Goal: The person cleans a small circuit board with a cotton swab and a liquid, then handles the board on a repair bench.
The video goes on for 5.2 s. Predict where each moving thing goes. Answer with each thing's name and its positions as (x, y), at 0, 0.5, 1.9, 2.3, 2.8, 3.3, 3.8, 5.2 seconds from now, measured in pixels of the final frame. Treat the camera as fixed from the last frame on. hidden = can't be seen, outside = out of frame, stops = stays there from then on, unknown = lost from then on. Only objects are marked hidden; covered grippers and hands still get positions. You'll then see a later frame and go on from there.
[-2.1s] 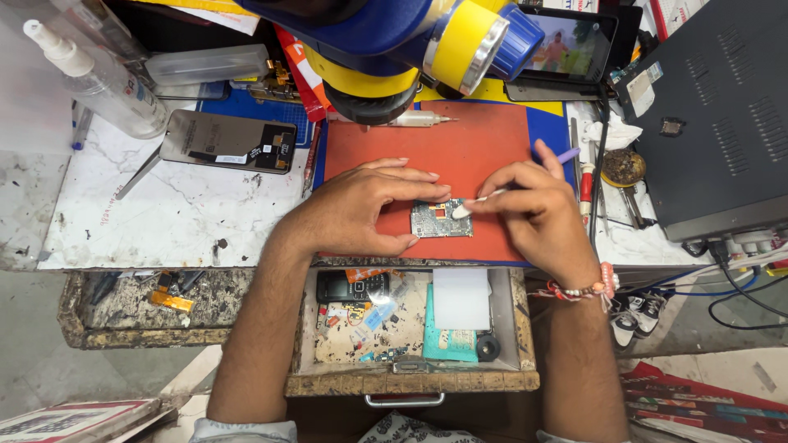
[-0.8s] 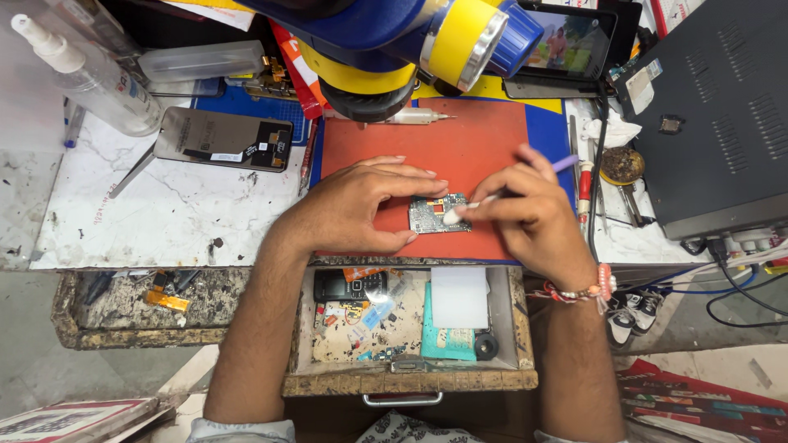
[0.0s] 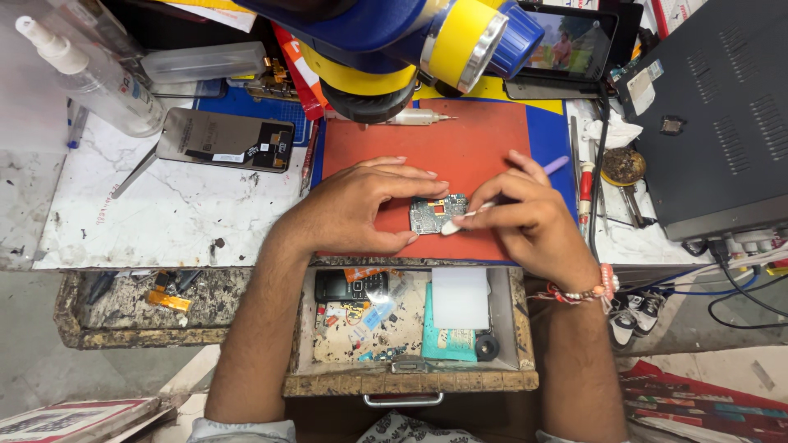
white and purple cleaning brush: (489, 206) (492, 201) (499, 192) (495, 197) (494, 199) (490, 203) (488, 205) (498, 195)

